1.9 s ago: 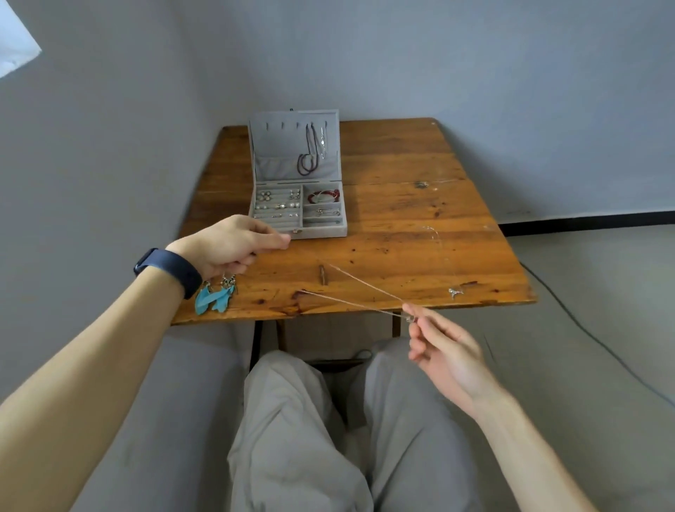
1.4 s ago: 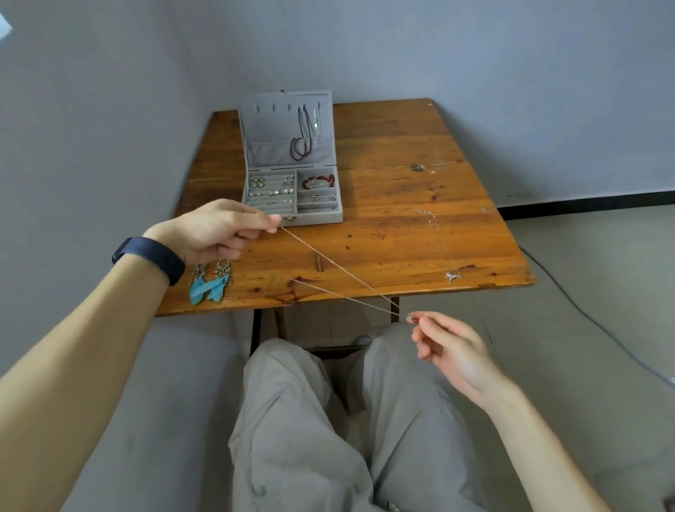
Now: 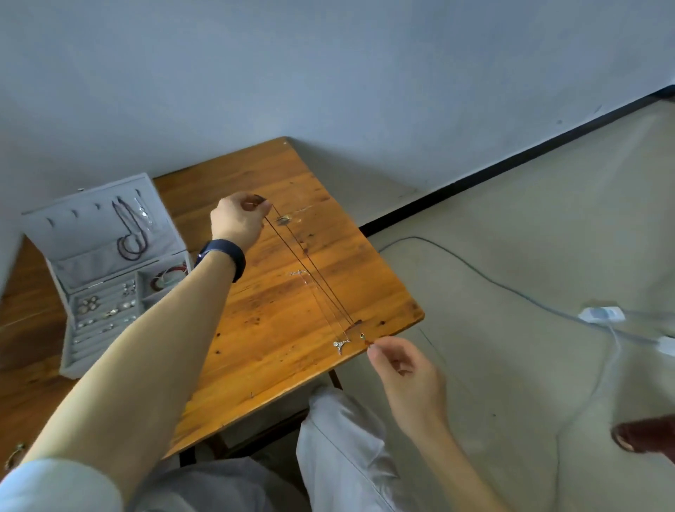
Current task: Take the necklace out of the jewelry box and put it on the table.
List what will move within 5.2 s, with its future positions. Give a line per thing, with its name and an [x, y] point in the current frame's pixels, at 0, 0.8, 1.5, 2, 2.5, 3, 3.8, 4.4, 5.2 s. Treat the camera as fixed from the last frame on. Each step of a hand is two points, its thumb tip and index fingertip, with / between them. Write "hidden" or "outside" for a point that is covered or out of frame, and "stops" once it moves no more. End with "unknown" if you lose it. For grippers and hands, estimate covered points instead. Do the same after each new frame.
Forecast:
cord necklace with round white pendant: [311, 274] [332, 276] [319, 265] stops
dark red bead necklace: [131, 232] [131, 232] [131, 232] [131, 232] [131, 232] [129, 232] [26, 195] outside [141, 390]
left hand: [268, 199]/[262, 199] [298, 213]/[293, 202] [276, 245]/[276, 225] [207, 323]/[205, 293] [70, 288]/[55, 254] [56, 233]/[14, 208] [38, 204]/outside outside outside/[47, 348]
right hand: [372, 349]/[373, 342] [361, 334]/[369, 330] [362, 330]/[364, 322] [249, 308]/[243, 288] [137, 250]/[132, 231] [128, 216]/[136, 211] [7, 135]/[15, 140] outside [237, 432]/[233, 435]

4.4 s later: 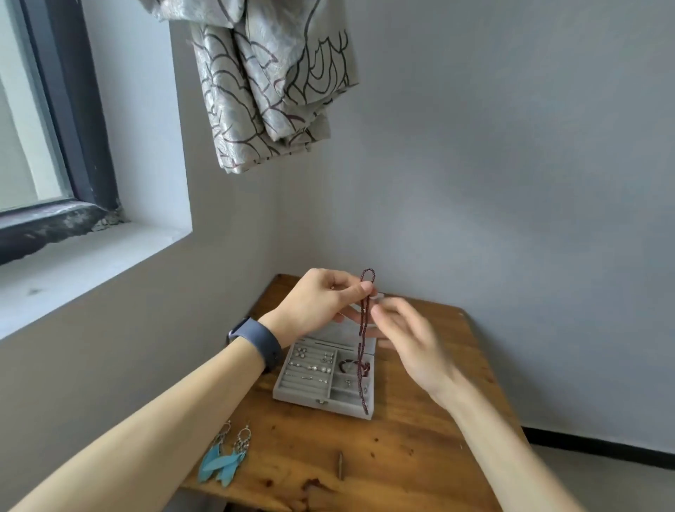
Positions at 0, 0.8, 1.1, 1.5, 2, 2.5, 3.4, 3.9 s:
dark red bead necklace: [363, 340] [356, 457] [373, 483] [377, 487] [383, 510] outside [527, 475] [524, 474]
left hand: [371, 281]/[372, 297] [325, 363]/[328, 383] [342, 397]/[342, 419] [340, 405]/[343, 414] [353, 405]/[362, 416] [372, 387]/[368, 394] [493, 402]/[489, 402] [481, 398]/[476, 400]
right hand: [373, 308]/[365, 307] outside outside outside outside outside outside outside

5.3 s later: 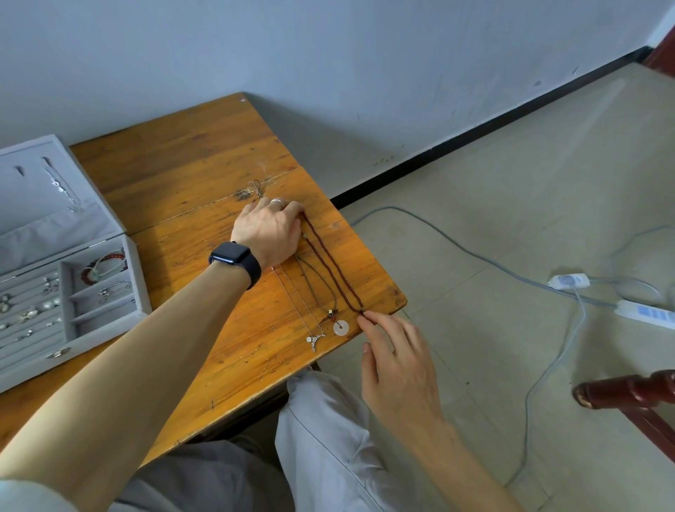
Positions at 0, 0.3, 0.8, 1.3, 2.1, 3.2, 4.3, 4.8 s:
dark red bead necklace: [332, 265] [330, 262] [319, 259] stops
thin silver necklace with small oval pendant: [61, 185] [61, 185] [61, 185] [61, 185] [58, 184] outside outside outside
left hand: [295, 217]/[298, 208] [289, 220]/[292, 211] [200, 303]/[197, 278] [16, 314]/[20, 281] outside outside outside outside
right hand: [371, 345]/[364, 321] [381, 343]/[369, 318] [274, 301]/[271, 284] [107, 278]/[109, 259] [70, 189]/[51, 182] outside outside outside

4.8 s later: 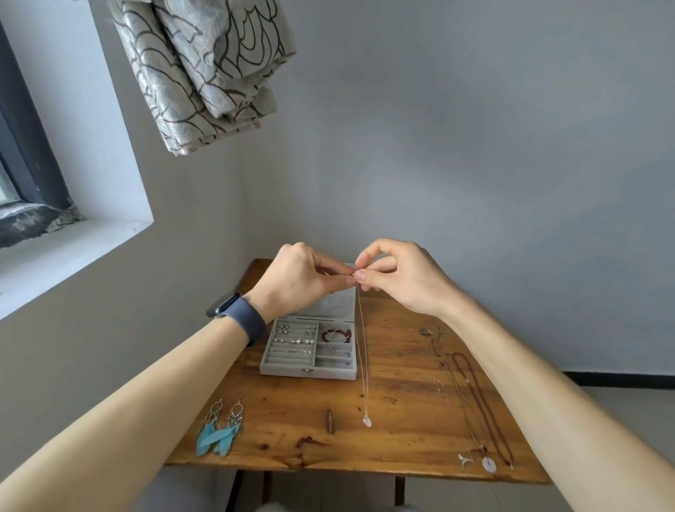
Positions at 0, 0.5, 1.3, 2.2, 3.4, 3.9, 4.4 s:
thin silver necklace with small oval pendant: [363, 354] [336, 342] [348, 412] [391, 445] [501, 417] [498, 419] [503, 423]
left hand: [358, 277]/[359, 275] [332, 275]/[333, 282] [320, 340]/[322, 349] [373, 388]/[366, 389] [488, 355]/[484, 356] [485, 358]/[479, 358] [482, 365]/[483, 360]
right hand: [353, 273]/[358, 269] [350, 357]/[341, 354] [389, 488]/[377, 481] outside [537, 469]/[536, 470] [535, 466]/[538, 465] [551, 484]/[546, 469]

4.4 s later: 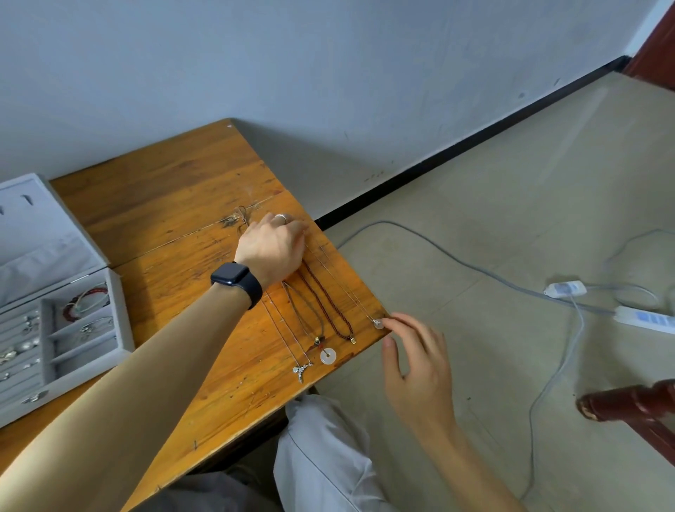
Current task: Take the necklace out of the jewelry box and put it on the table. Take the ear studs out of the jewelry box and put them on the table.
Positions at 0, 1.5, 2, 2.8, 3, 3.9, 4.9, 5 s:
thin silver necklace with small oval pendant: [344, 282] [341, 277] [324, 264] stops
pearl drop earring: outside outside outside outside outside outside [96, 417] [97, 420]
left hand: [300, 232]/[304, 222] [302, 231]/[300, 225] [229, 314]/[226, 296] outside outside outside outside outside
right hand: [391, 338]/[385, 321] [377, 347]/[374, 321] [295, 346]/[290, 330] outside outside outside [98, 414]/[86, 410] [97, 417]/[85, 413]

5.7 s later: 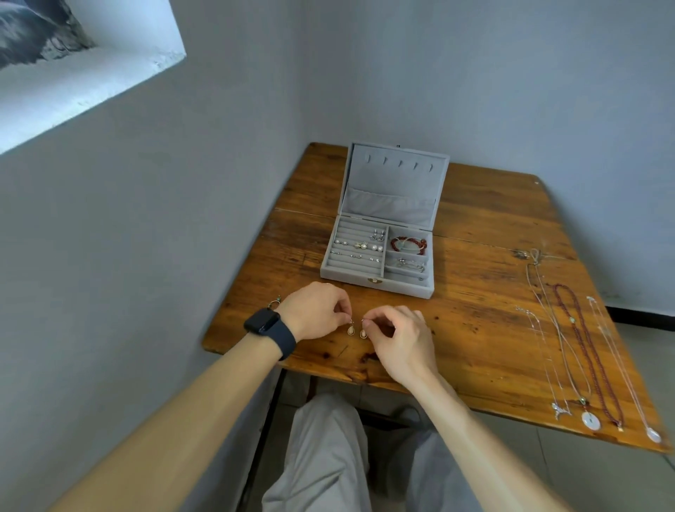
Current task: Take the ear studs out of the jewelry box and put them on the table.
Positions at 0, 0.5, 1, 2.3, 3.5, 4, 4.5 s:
pearl drop earring: [350, 328] [358, 311] stops
pearl drop earring: [363, 331] [364, 312] stops
small silver ear stud: [376, 233] [376, 233] [376, 233] [383, 286] [423, 287] [431, 325] [428, 320]
left hand: [350, 313]/[351, 315] [359, 299]/[361, 297] [361, 293]/[361, 292] [351, 250]/[333, 224] [351, 252]/[332, 225] [376, 228]/[372, 221] [377, 222]/[378, 225]
right hand: [367, 321]/[364, 320] [368, 303]/[367, 303] [376, 303]/[376, 295] [379, 274]/[376, 274] [424, 265]/[419, 263] [445, 312]/[445, 311] [448, 311]/[448, 311]

